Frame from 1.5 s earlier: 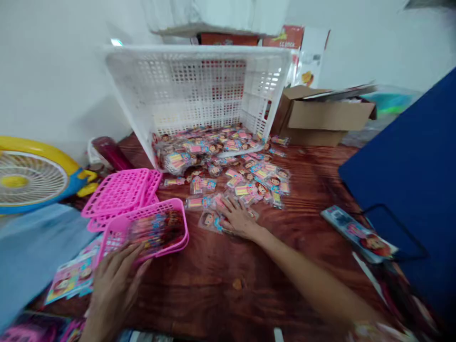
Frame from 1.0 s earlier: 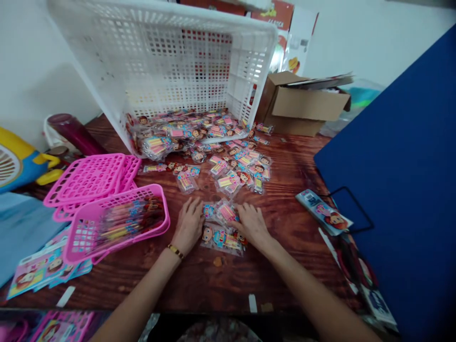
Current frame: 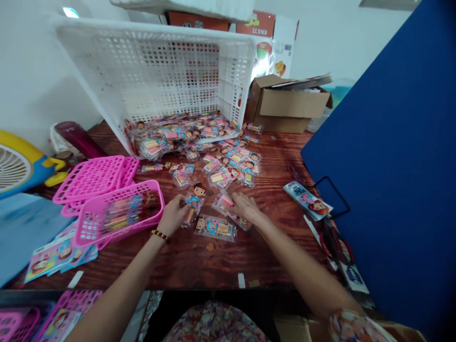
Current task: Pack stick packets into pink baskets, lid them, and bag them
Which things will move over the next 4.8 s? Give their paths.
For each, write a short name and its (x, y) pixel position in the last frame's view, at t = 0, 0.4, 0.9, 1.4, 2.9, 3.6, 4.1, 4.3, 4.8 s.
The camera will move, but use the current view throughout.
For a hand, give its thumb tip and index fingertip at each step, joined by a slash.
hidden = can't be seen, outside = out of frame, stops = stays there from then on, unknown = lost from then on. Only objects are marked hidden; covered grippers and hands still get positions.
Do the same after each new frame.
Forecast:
stack of stick packets: (232, 209) (241, 206) (247, 215) (217, 237) (211, 225) (218, 235) (221, 238) stops
small bunch of stick packets: hidden hidden hidden hidden hidden (222, 177) (223, 199) (222, 202) (228, 200)
left hand: (192, 204)/(187, 205) (195, 209)/(194, 212) (210, 226)/(215, 216) (196, 219)/(204, 209) (205, 235)/(209, 208) (209, 236)/(215, 232) (208, 240)/(216, 236) stops
right hand: (231, 210)/(231, 202) (238, 203)/(237, 195) (245, 214)/(242, 206) (213, 236)/(216, 226) (218, 228)/(213, 220) (226, 196)/(221, 190) (227, 202)/(230, 194) (225, 203)/(227, 192) (233, 202)/(230, 194)

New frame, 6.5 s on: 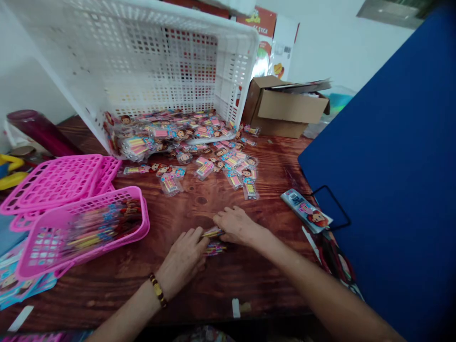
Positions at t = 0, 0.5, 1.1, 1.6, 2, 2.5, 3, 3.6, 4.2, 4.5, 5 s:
stack of stick packets: (213, 248) (214, 240) (216, 236) (212, 240) (208, 244) (204, 249) stops
bunch of stick packets: hidden hidden (240, 168) (236, 164) (227, 186) (230, 191) (236, 194) (249, 191) (249, 197) (250, 200) (246, 192)
left hand: (200, 255)/(208, 245) (200, 250)/(210, 239) (194, 245)/(210, 232) unknown
right hand: (221, 236)/(216, 224) (225, 235)/(222, 234) (256, 192)/(245, 183) (241, 163)/(243, 155) (233, 197)/(237, 198) (238, 185)/(238, 179) (243, 198)/(239, 187) (254, 187)/(257, 189) (255, 208)/(252, 198) (256, 210)/(256, 196) (247, 198)/(246, 183)

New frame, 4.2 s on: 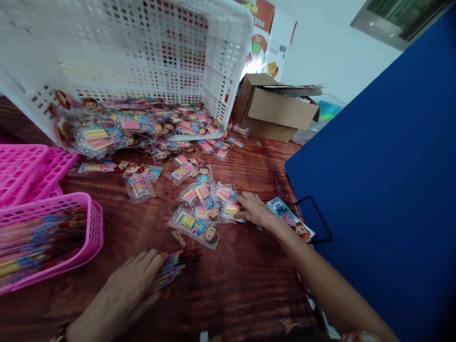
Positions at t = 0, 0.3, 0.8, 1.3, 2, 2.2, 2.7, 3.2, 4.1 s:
stack of stick packets: (173, 268) (173, 267) (171, 267) (173, 267) (173, 268) (172, 267) (175, 272) (172, 286) (180, 290)
bunch of stick packets: (231, 204) (231, 207) (228, 198) (235, 200) (241, 198) (245, 195) (203, 217) (200, 233) (164, 222)
left hand: (153, 282)/(169, 261) (152, 282)/(168, 261) (150, 281)/(168, 263) (151, 284)/(168, 262) (151, 284)/(168, 263) (151, 285)/(169, 264) (149, 293)/(171, 269) (146, 302)/(171, 280) (161, 305)/(175, 286)
right hand: (236, 217)/(234, 206) (237, 220)/(238, 203) (229, 205)/(229, 188) (233, 201)/(236, 190) (239, 199)/(240, 193) (242, 196)/(243, 188) (201, 220)/(201, 208) (199, 240)/(198, 227) (165, 234)/(169, 215)

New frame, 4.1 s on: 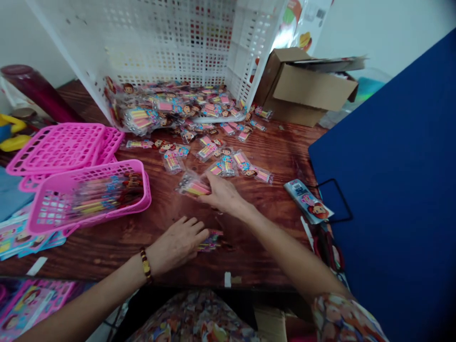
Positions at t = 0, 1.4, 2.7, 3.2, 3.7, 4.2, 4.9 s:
stack of stick packets: (210, 240) (201, 225) (216, 232) stops
bunch of stick packets: (197, 188) (201, 220) hidden hidden hidden hidden hidden
bunch of stick packets: (244, 163) (244, 163) (243, 162) (231, 160) (237, 161) (215, 174) (254, 189)
left hand: (197, 248)/(206, 237) (200, 234)/(184, 199) (199, 243)/(213, 221) stops
right hand: (199, 197)/(201, 183) (208, 247)/(203, 214) (242, 158)/(248, 154) (238, 164)/(228, 159) (242, 160)/(240, 157) (218, 172)/(213, 167) (253, 185)/(251, 184)

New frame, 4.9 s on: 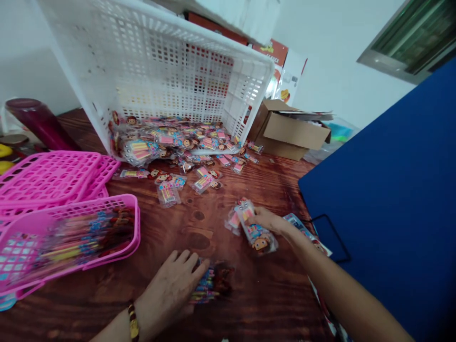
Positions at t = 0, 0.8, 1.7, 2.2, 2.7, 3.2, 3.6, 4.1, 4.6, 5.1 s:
pink plastic basket: (70, 242) (70, 242) (70, 242) (70, 242) (70, 242) (70, 242) (70, 242) (70, 242) (76, 238) (147, 264)
stack of stick packets: (210, 282) (212, 279) (213, 270) (210, 278) (206, 277) (203, 279) (193, 276) (188, 275) (203, 274) (168, 274)
bunch of stick packets: (252, 226) (215, 194) (210, 177) (196, 217) (193, 256) (199, 274) hidden hidden hidden hidden
left hand: (193, 301)/(209, 264) (200, 286)/(210, 263) (201, 277)/(211, 262) (194, 299)/(200, 269) (192, 301)/(203, 263) (194, 296)/(196, 255) (194, 305)/(187, 250) (186, 310)/(179, 249) (54, 215)/(65, 207) (115, 226)/(125, 210)
right hand: (250, 221)/(249, 220) (219, 200)/(216, 190) (203, 181)/(209, 173) (201, 226)/(202, 210) (204, 253)/(196, 239) (196, 286)/(200, 251) (194, 304)/(192, 251) (192, 296)/(189, 252) (203, 292)/(201, 251) (173, 306)/(168, 238)

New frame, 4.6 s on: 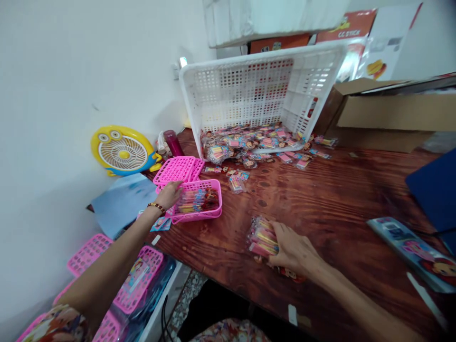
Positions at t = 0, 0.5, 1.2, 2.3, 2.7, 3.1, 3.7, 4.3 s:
pink plastic basket: (192, 200) (230, 223) (232, 219) stops
stack of stick packets: (269, 244) (250, 221) (229, 220) (231, 222) (228, 217) (228, 215) (236, 222) (237, 222)
left hand: (185, 186)/(187, 183) (213, 194)/(215, 188) (198, 206)/(201, 197) (217, 237)/(222, 231) (211, 241)/(220, 235) (217, 238)/(218, 226) (230, 221)/(233, 207) (237, 219)/(237, 204)
right hand: (271, 256)/(267, 228) (255, 236)/(246, 202) (228, 235)/(226, 205) (233, 234)/(231, 198) (236, 229)/(232, 197) (234, 229)/(233, 196) (245, 209)/(238, 207) (245, 214)/(239, 209)

